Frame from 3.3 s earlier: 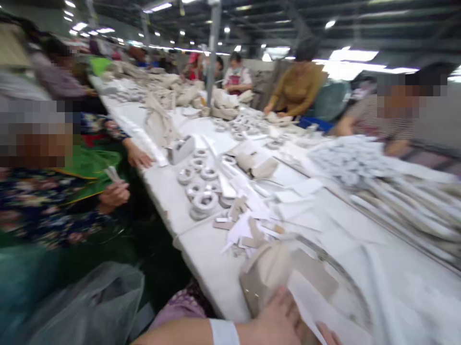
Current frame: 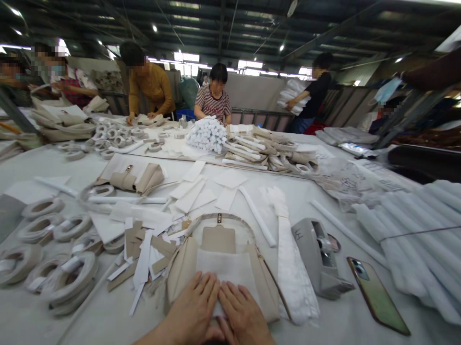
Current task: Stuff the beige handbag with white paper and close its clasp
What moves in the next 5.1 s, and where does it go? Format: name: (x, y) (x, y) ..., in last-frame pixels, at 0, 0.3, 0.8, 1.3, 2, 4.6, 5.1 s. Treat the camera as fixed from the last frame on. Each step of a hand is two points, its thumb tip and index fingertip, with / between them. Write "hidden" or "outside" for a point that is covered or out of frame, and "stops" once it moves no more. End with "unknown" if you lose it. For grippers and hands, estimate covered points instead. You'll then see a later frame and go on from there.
left hand: (227, 334)/(225, 283) (220, 332)/(223, 286) (222, 329)/(224, 289) (222, 332)/(223, 290) (227, 330)/(223, 288) (216, 280)/(216, 282) outside/(223, 297)
right hand: (222, 316)/(215, 289) (228, 313)/(218, 291) (226, 314)/(217, 295) (231, 307)/(220, 291) (224, 313)/(216, 295) (227, 282)/(222, 284) (231, 301)/(225, 297)

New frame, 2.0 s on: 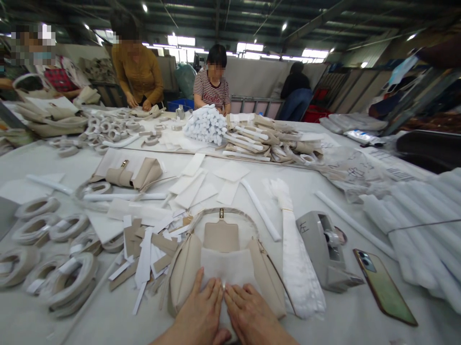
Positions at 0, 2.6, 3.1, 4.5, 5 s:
white paper sheet: (227, 270) (228, 271) (227, 272) (224, 280) (229, 284)
left hand: (233, 332)/(227, 286) (219, 278)/(220, 280) outside/(227, 295) stops
right hand: (229, 312)/(220, 294) (231, 280)/(226, 282) (236, 301)/(230, 296) (227, 263)/(227, 251) (229, 287)/(225, 273)

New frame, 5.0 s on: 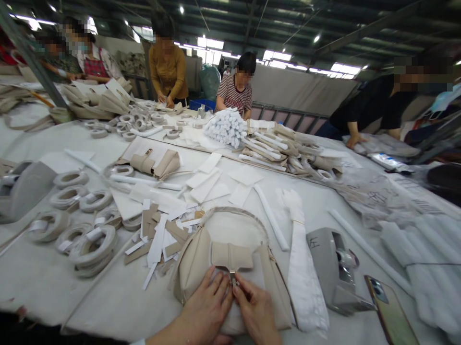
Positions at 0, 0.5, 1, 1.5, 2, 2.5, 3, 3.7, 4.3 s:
beige handbag with gold clasp: (230, 280) (231, 280) (232, 281) (232, 281) (230, 281) (230, 280) (230, 286) (232, 275) (229, 269)
left hand: (236, 342)/(236, 286) (234, 343)/(232, 289) (225, 278)/(228, 281) (225, 280)/(229, 273) (226, 281)/(227, 276) (227, 283)/(229, 273) (227, 285)/(227, 277) (219, 334)/(222, 278) (209, 305)/(213, 272)
right hand: (237, 285)/(232, 271) (231, 285)/(227, 274) (231, 286)/(226, 276) (232, 284)/(228, 281) (236, 281)/(230, 285) (234, 286)/(224, 282) (235, 287)/(225, 280) (245, 327)/(242, 282) (276, 299)/(290, 268)

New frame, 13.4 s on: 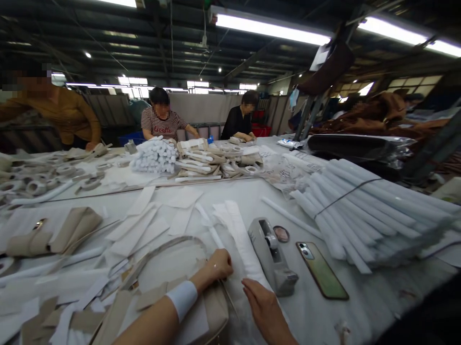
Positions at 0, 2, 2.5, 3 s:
beige handbag with gold clasp: (169, 309) (183, 287) (188, 289) (185, 298)
left hand: (237, 272)/(233, 274) (166, 252)/(162, 253) (172, 259)/(169, 258) (162, 259)/(160, 255)

